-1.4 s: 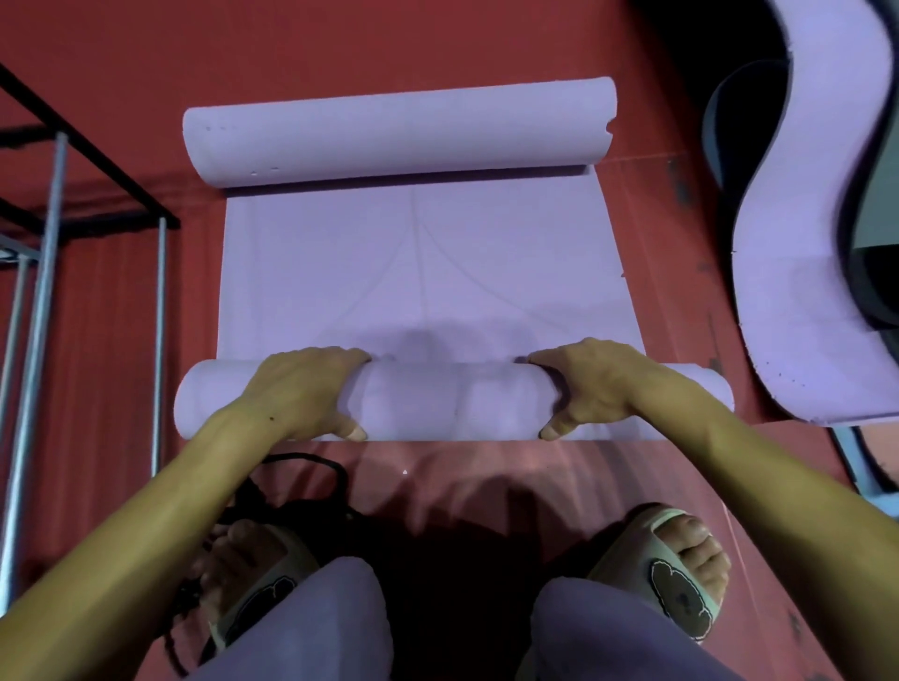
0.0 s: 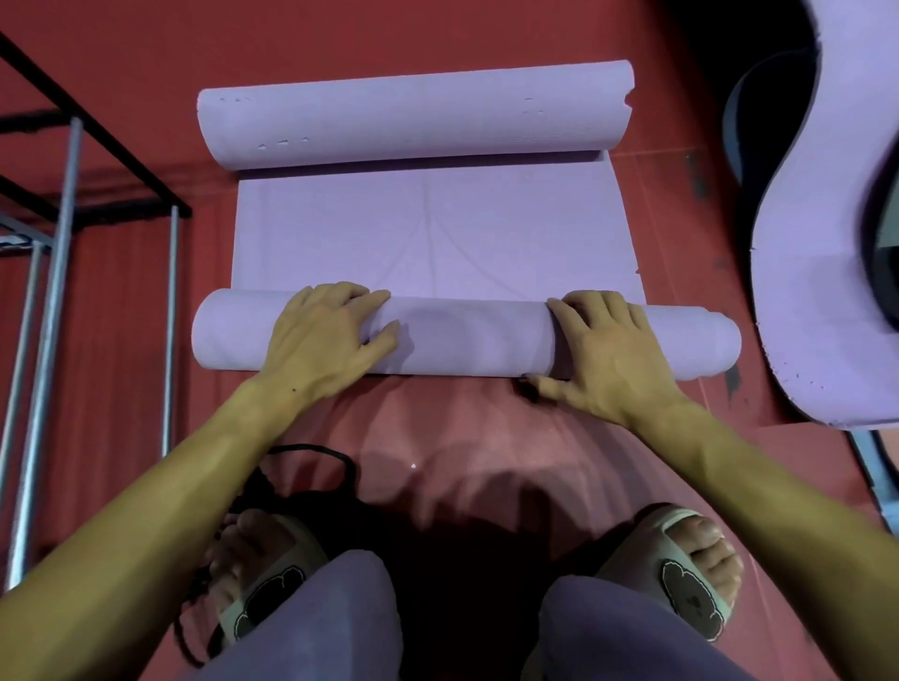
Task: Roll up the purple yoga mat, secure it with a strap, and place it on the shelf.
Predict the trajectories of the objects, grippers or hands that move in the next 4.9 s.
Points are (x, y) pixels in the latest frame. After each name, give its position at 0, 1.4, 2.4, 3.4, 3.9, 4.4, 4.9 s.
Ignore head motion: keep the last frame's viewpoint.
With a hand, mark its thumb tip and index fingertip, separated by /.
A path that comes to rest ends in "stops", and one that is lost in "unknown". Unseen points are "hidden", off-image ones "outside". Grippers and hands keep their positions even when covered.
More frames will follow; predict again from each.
purple yoga mat: (438, 253) (439, 240) (441, 318) (442, 304) (444, 298) (444, 290) (440, 350)
left hand: (394, 323)/(384, 298) (370, 361)/(357, 289) (385, 396)/(386, 335) (387, 336)/(379, 314) (408, 385)/(378, 308) (399, 379)/(375, 286) (375, 449)/(365, 356)
right hand: (531, 376)/(561, 309) (558, 371)/(563, 288) (584, 400)/(564, 341) (589, 334)/(561, 318) (534, 370)/(558, 305) (534, 382)/(569, 292) (558, 448)/(564, 352)

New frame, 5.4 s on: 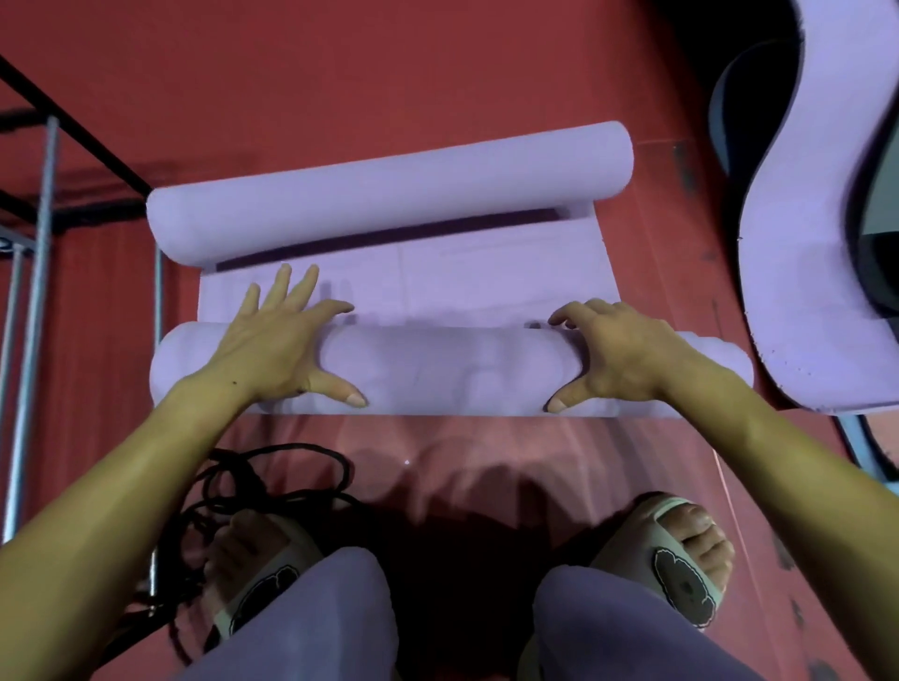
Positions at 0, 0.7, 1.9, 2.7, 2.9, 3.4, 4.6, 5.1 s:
purple yoga mat: (421, 309) (429, 298) (425, 363) (424, 311) (427, 312) (430, 303) (441, 363) (441, 350)
left hand: (370, 405)/(354, 303) (370, 302)/(366, 285) (353, 444)/(392, 349) (368, 309)/(346, 265) (364, 299)/(353, 271) (381, 355)/(354, 280) (373, 428)/(383, 351) (377, 396)/(369, 281)
right hand: (544, 416)/(548, 325) (552, 315)/(562, 298) (567, 451)/(554, 360) (558, 331)/(544, 301) (562, 318)/(544, 295) (574, 320)/(548, 281) (553, 439)/(529, 346) (552, 403)/(531, 306)

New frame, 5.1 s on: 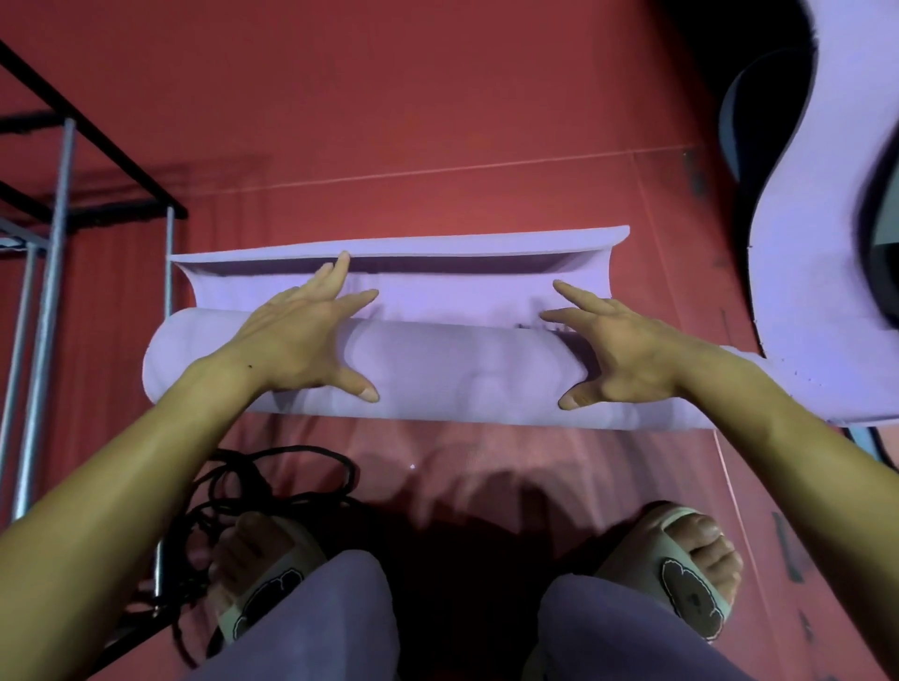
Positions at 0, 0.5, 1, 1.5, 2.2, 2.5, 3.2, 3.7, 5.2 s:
purple yoga mat: (449, 354) (453, 332) (456, 318) (457, 303) (450, 289) (451, 278) (469, 243) outside hidden
left hand: (385, 400)/(378, 284) (382, 327)/(379, 285) (407, 357)/(369, 274) (393, 357)/(357, 269) (390, 318)/(357, 241) (391, 293)/(348, 232) (364, 273)/(335, 266) unknown
right hand: (560, 409)/(539, 311) (561, 341)/(543, 304) (576, 318)/(554, 285) (516, 361)/(549, 265) (499, 330)/(538, 260) (506, 303)/(537, 256) (466, 294)/(474, 192) outside unknown

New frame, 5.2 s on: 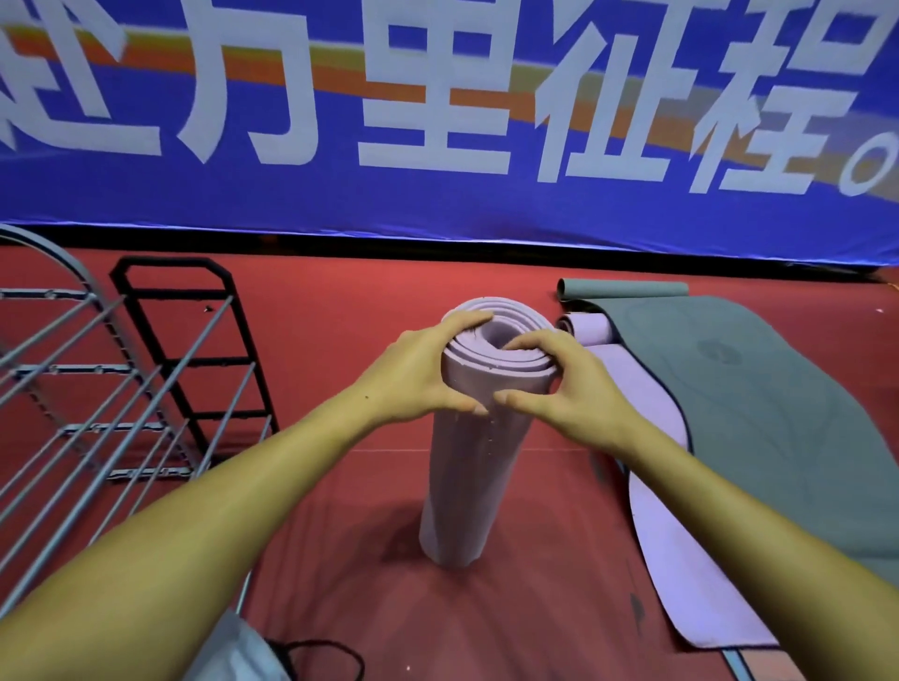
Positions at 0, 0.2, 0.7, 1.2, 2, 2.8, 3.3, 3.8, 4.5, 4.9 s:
purple yoga mat: (475, 442) (472, 384) (482, 448) (449, 455) (445, 472) (437, 475) (462, 473) (459, 457) (464, 433) (455, 414)
black elastic loop strap: hidden hidden hidden hidden (326, 652) (468, 379) (515, 370) (489, 362) (489, 349) (468, 344)
left hand: (487, 411)/(490, 311) (483, 381)/(486, 294) (474, 457)/(469, 385) (420, 486)/(420, 442) (330, 663)/(329, 657) (453, 379)/(442, 374) (492, 373)/(483, 364) (472, 375)/(448, 356) (472, 377)/(430, 338) (437, 368)/(427, 332)
right hand: (502, 395)/(508, 347) (496, 381)/(506, 329) (485, 446)/(482, 377) (455, 487)/(453, 437) (453, 524)/(442, 466) (452, 467)/(452, 415) (496, 406)/(510, 361) (501, 375)/(554, 398) (513, 361)/(548, 387) (506, 366)/(513, 381)

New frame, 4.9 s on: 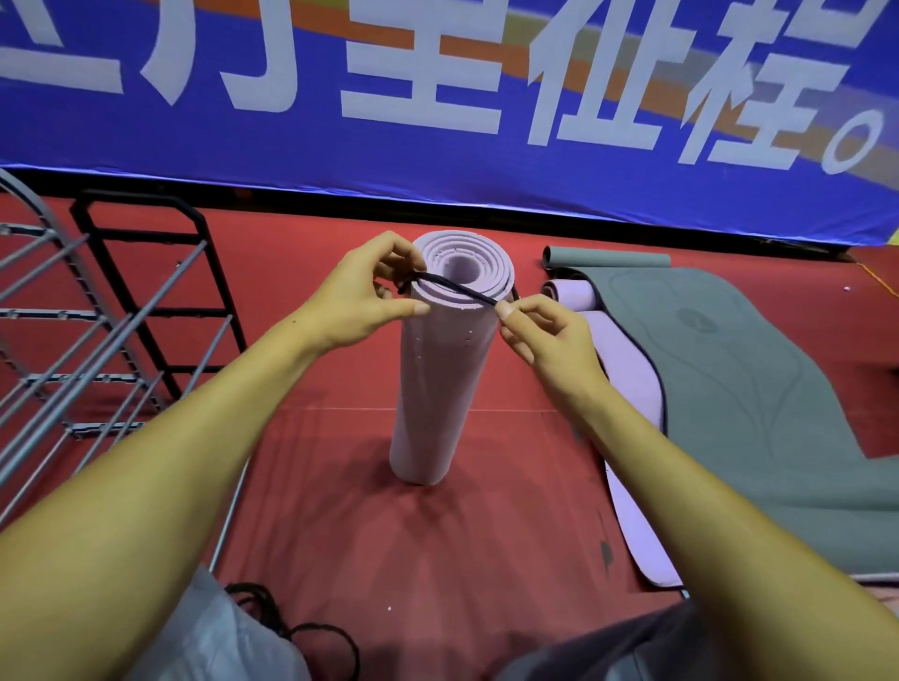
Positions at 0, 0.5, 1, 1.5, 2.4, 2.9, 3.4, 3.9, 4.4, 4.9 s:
purple yoga mat: (441, 372) (441, 372) (441, 372) (441, 372) (432, 332) (417, 290) (296, 2) outside outside outside
black elastic loop strap: (458, 286) (462, 324) (449, 385) (437, 376) (433, 381) (424, 349) (385, 177) outside outside outside
left hand: (425, 312)/(415, 274) (428, 326)/(414, 322) (407, 391)/(402, 380) (420, 371)/(386, 334) (451, 374)/(411, 328) (442, 340)/(404, 287) (384, 157)/(322, 58) (48, 1)/outside outside outside
right hand: (496, 308)/(502, 325) (490, 344)/(499, 353) (488, 397)/(495, 401) (470, 363)/(484, 346) (439, 361)/(473, 315) (432, 322)/(477, 274) (383, 279)/(453, 193) (132, 97)/outside outside outside

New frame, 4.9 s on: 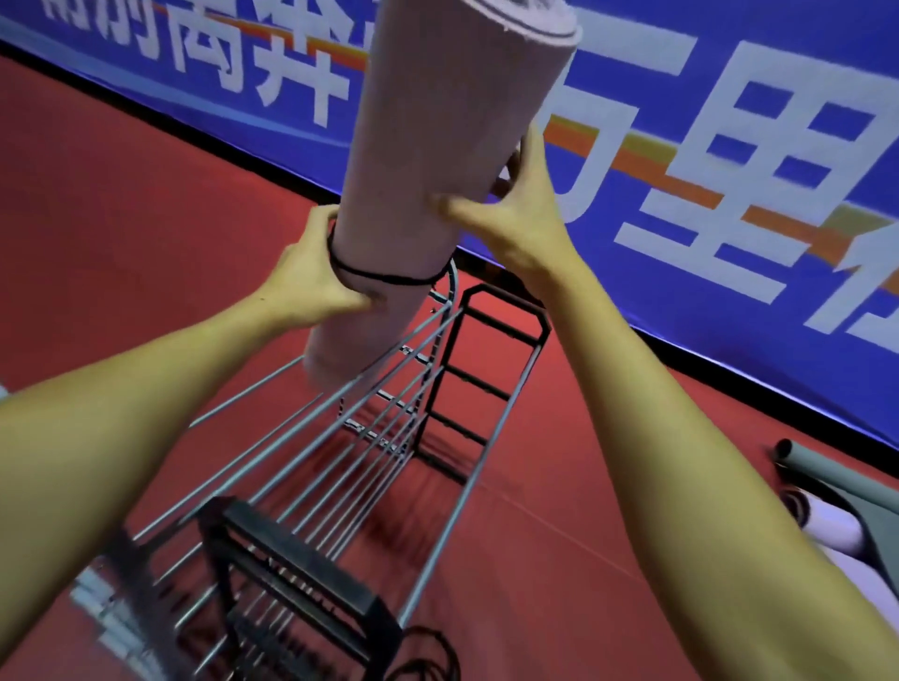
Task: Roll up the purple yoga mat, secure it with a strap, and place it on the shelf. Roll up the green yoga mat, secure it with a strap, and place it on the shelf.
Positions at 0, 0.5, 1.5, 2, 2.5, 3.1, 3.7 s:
purple yoga mat: (405, 225) (372, 312) (388, 354) (395, 357) (453, 398) hidden hidden
black elastic loop strap: (388, 278) (367, 349) (380, 376) (384, 376) hidden hidden hidden
left hand: (383, 301)/(350, 217) (368, 336)/(335, 265) (379, 327)/(372, 285) (406, 311)/(400, 275) (652, 396)/(654, 374) outside outside
right hand: (437, 204)/(502, 122) (369, 290)/(431, 240) (412, 314)/(439, 258) (443, 333)/(467, 291) (728, 459)/(731, 416) outside outside

